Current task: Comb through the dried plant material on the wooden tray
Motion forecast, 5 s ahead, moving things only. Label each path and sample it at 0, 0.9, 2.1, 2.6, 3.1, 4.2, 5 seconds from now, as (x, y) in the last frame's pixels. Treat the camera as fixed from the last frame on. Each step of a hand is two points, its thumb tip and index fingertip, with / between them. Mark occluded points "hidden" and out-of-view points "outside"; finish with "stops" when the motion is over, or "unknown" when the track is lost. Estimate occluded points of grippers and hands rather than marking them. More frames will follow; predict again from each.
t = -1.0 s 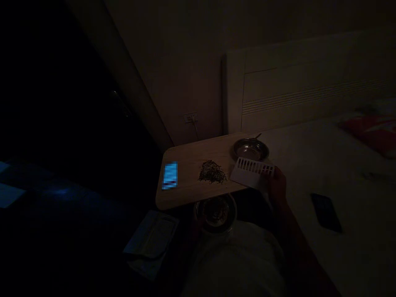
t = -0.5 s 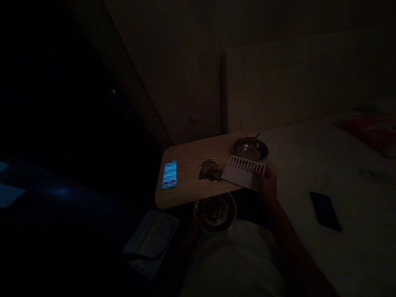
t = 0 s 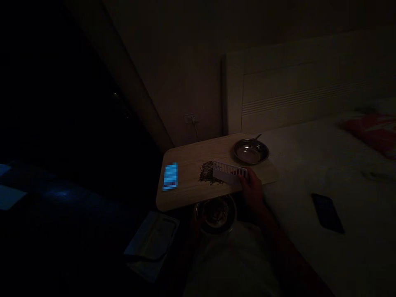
white plastic slotted comb: (230, 174) (227, 176) (231, 183) (229, 184) (221, 187) (226, 183) (245, 181)
right hand: (240, 175)/(238, 173) (238, 177)/(234, 175) (241, 182)/(241, 180) (240, 183)/(239, 182) (232, 186)/(231, 185) (237, 183)/(237, 182) (257, 179)/(260, 178)

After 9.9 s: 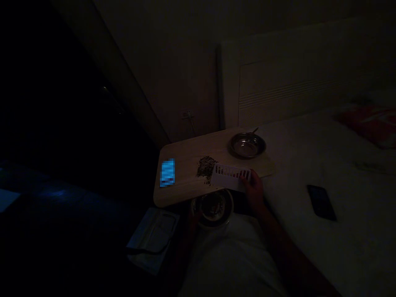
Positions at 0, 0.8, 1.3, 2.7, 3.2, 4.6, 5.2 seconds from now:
right hand: (242, 176)/(243, 175) (240, 177)/(241, 176) (238, 177)/(239, 177) (235, 179)/(235, 179) (234, 179)/(235, 180) (240, 177)/(241, 176) (242, 175)/(243, 175)

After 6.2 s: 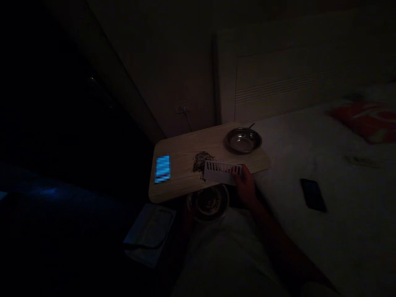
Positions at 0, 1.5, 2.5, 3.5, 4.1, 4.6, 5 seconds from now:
white plastic slotted comb: (222, 172) (220, 175) (214, 174) (208, 175) stops
right hand: (234, 172)/(233, 172) (231, 173)/(231, 173) (225, 173)/(225, 173) (220, 173)/(219, 173) stops

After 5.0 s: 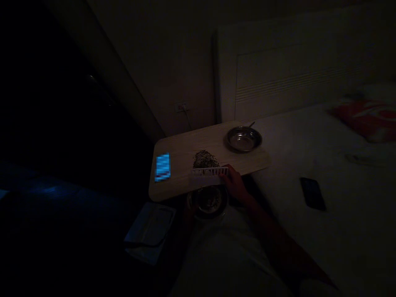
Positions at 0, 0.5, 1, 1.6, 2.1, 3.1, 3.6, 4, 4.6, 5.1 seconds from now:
white plastic slotted comb: (208, 176) (207, 177) (225, 164) (223, 170) (224, 171) (224, 169) (224, 167) (224, 167) (223, 167) (221, 165)
right hand: (221, 174)/(221, 174) (220, 176)/(219, 176) (235, 167)/(237, 165) (229, 172)/(234, 169) (230, 171)/(235, 168) (230, 170)/(235, 169) (230, 169)/(234, 167) (229, 169)/(233, 168) (230, 170)/(233, 168) (227, 168)/(229, 167)

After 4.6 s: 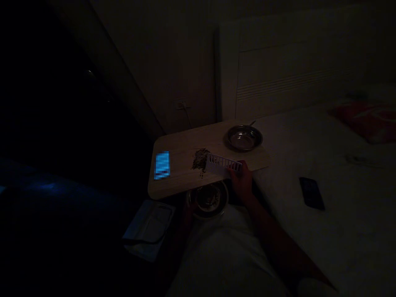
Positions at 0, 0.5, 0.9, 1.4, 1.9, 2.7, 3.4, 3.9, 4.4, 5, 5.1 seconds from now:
white plastic slotted comb: (223, 166) (221, 164) (219, 165) (220, 167) (216, 164) (217, 168) (219, 173) (227, 168) (225, 168) (223, 170) (223, 171)
right hand: (230, 169)/(233, 167) (227, 167)/(229, 166) (225, 167)/(228, 167) (226, 169)/(229, 168) (222, 167)/(225, 166) (223, 170)/(227, 169) (225, 174)/(230, 172) (232, 169)/(237, 168) (230, 171)/(234, 169) stops

